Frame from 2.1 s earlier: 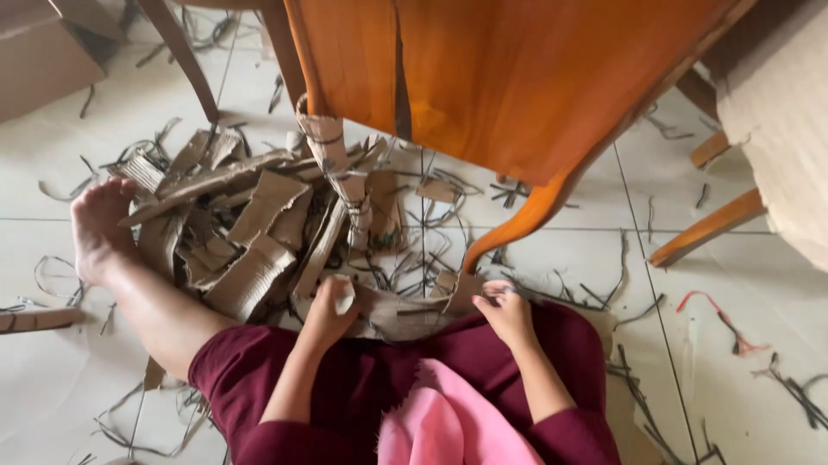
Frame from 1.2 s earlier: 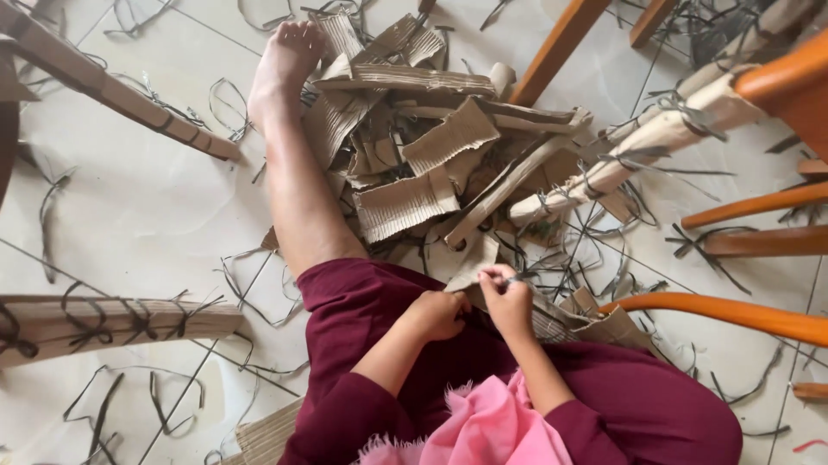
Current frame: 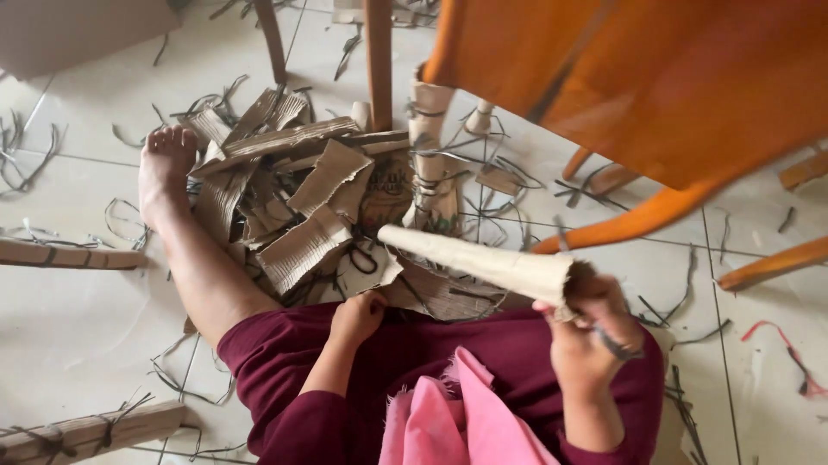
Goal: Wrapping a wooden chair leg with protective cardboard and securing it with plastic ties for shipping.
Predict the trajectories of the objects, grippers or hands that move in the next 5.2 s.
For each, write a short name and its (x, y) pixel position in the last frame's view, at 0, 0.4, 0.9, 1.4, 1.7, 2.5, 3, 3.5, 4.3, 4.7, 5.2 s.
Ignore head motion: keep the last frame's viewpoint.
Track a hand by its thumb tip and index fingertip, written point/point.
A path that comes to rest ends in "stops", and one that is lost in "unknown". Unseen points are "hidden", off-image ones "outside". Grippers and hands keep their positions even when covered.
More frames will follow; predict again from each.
long rolled cardboard strip: (481, 262) (643, 262) (591, 253) (558, 214) (563, 214) (653, 219) (653, 230) (658, 234) (661, 192) (644, 198) (650, 196)
gray plastic tie: (613, 344) (715, 347) (628, 282) (609, 259) (609, 260) (678, 276) (740, 292) (725, 308) (697, 260) (683, 262) (686, 257)
left hand: (377, 310)/(382, 305) (470, 334)/(485, 312) (503, 328)/(506, 307) (506, 326)/(506, 304) (505, 324)/(505, 312) (608, 245)/(582, 198) (619, 252)/(616, 220) (627, 248)/(617, 200) (617, 195)/(603, 186) (614, 198)/(604, 179) (623, 215)/(617, 179)
right hand: (536, 298)/(557, 299) (631, 264)/(656, 271) (610, 242)/(648, 219) (587, 197)/(626, 188) (584, 198)/(625, 186) (635, 218)/(649, 223) (713, 234)/(692, 211) (659, 232)/(675, 226) (696, 190)/(677, 208) (668, 192)/(654, 207) (668, 198)/(645, 191)

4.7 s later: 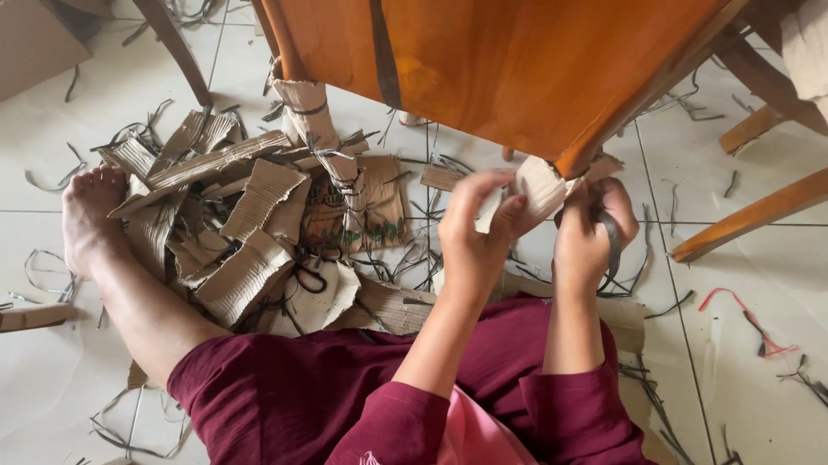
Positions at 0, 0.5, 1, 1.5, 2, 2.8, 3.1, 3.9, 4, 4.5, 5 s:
gray plastic tie: (611, 245) (610, 241) (634, 231) (565, 261) (579, 243) (519, 169) (515, 185) (596, 208) (593, 214) (593, 221) (559, 228)
left hand: (526, 192)/(511, 175) (539, 208)/(526, 173) (524, 194)/(531, 172) (530, 200)/(537, 177) (529, 200)/(534, 176) (511, 183)/(523, 168) (523, 197)/(523, 198) (563, 213)/(571, 207) (567, 214)/(573, 206) (568, 216)/(577, 211) (568, 230)/(571, 237)
right hand: (586, 177)/(576, 194) (585, 184)/(561, 180) (577, 164)/(559, 188) (552, 280)/(557, 295) (606, 248)/(580, 251) (526, 199)/(563, 161) (529, 198)/(559, 163) (584, 219)/(576, 222) (590, 221)/(583, 224) (593, 230)/(597, 211) (570, 232)/(571, 218)

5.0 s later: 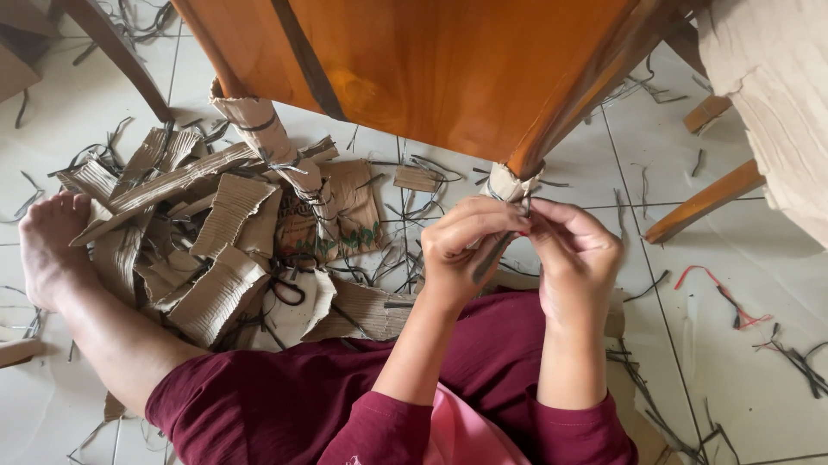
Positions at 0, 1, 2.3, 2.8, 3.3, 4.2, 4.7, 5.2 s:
gray plastic tie: (517, 217) (530, 212) (511, 192) (521, 192) (521, 217) (534, 198) (520, 196) (518, 199)
left hand: (525, 219)/(527, 225) (519, 218)/(527, 225) (491, 196)/(467, 167) (512, 205)/(517, 211) (510, 198)/(529, 207) (522, 220)/(522, 210) (504, 212)/(506, 195) (504, 198)/(481, 189)
right hand: (530, 219)/(530, 205) (554, 212)/(551, 178) (549, 181)/(525, 192) (555, 181)/(529, 188) (565, 185)/(536, 194) (530, 208)/(538, 208) (544, 201)/(534, 201) (527, 205)/(525, 214)

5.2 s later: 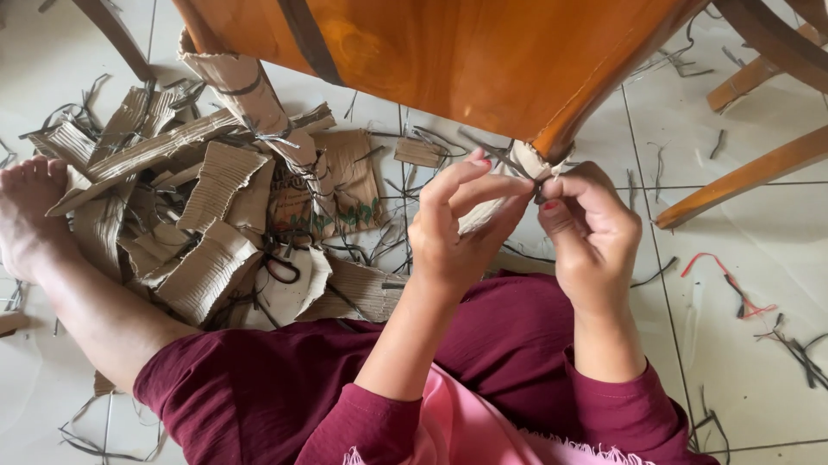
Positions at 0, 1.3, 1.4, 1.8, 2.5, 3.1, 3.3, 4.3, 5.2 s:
gray plastic tie: hidden hidden hidden (417, 287) (395, 306) (410, 301) (491, 305) (467, 173) (543, 244)
left hand: (519, 184)/(494, 175) (492, 185)/(489, 182) (500, 182)/(482, 194) (399, 319)/(400, 298) (400, 361)/(394, 342) (393, 356)/(387, 336) (394, 355)/(386, 340) (455, 169)/(471, 166) (533, 260)/(539, 249)
right hand: (544, 191)/(540, 200) (578, 198)/(584, 199) (570, 190)/(597, 188) (447, 308)/(447, 302) (380, 315)/(389, 307) (402, 271)/(401, 272) (465, 279)/(464, 284) (551, 183)/(541, 202) (564, 253)/(556, 248)

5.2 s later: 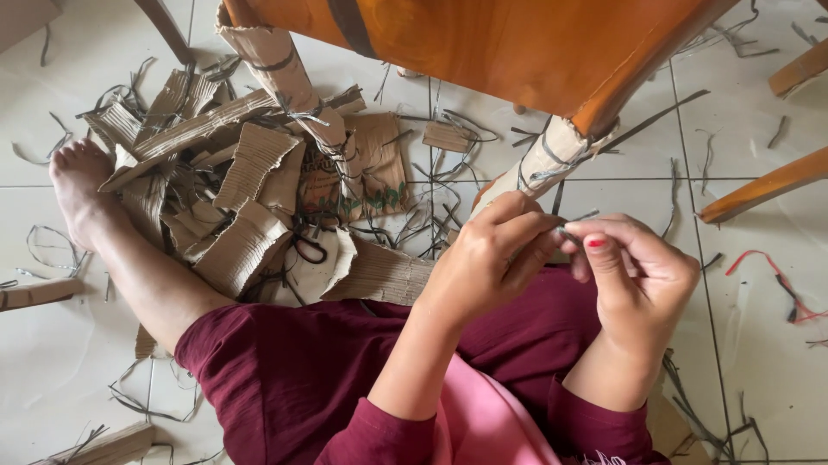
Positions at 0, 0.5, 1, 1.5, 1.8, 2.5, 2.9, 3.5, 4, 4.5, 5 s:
gray plastic tie: (561, 222) (554, 222) (546, 212) (558, 207) (560, 213) (533, 207) (530, 214) (536, 211) (534, 205) (531, 190) (513, 185)
left hand: (550, 239)/(557, 227) (545, 227)/(558, 214) (530, 213)/(556, 178) (546, 215)/(561, 183) (539, 213)/(558, 177) (505, 206)/(523, 212) (443, 184)/(462, 195) (450, 177)/(469, 189) (455, 161)/(470, 175) (423, 148)/(429, 159) (423, 161)/(429, 157)
right hand: (583, 233)/(575, 228) (562, 230)/(567, 227) (573, 233)/(553, 212) (567, 233)/(549, 221) (574, 241)/(554, 232) (574, 214)/(543, 231) (585, 210)/(556, 219) (566, 220)/(549, 242) (581, 233)/(585, 253) (619, 215)/(629, 210) (615, 183)/(622, 179)

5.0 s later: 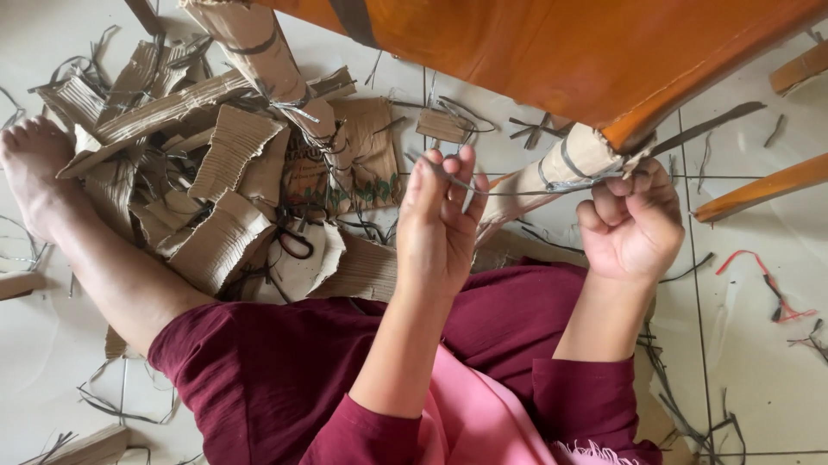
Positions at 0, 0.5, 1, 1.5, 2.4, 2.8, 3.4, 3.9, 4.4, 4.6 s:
gray plastic tie: (524, 192) (553, 195) (584, 208) (583, 219) (567, 191) (589, 195) (576, 192) (572, 208) (559, 205) (558, 205)
left hand: (427, 164)/(433, 159) (537, 204)/(537, 193) (561, 208)/(558, 196) (552, 217)/(565, 202) (568, 190)/(567, 199) (573, 203)/(595, 155) (560, 196)/(560, 203) (565, 218)/(513, 154) (554, 210)/(510, 195) (545, 217)/(514, 215)
right hand: (633, 193)/(642, 190) (643, 216)/(635, 210) (633, 257)/(627, 243) (594, 241)/(600, 233) (574, 190)/(578, 201) (586, 200)/(589, 207) (585, 195)/(575, 195) (579, 220)/(573, 214) (560, 209)/(564, 211) (563, 206)/(569, 211)

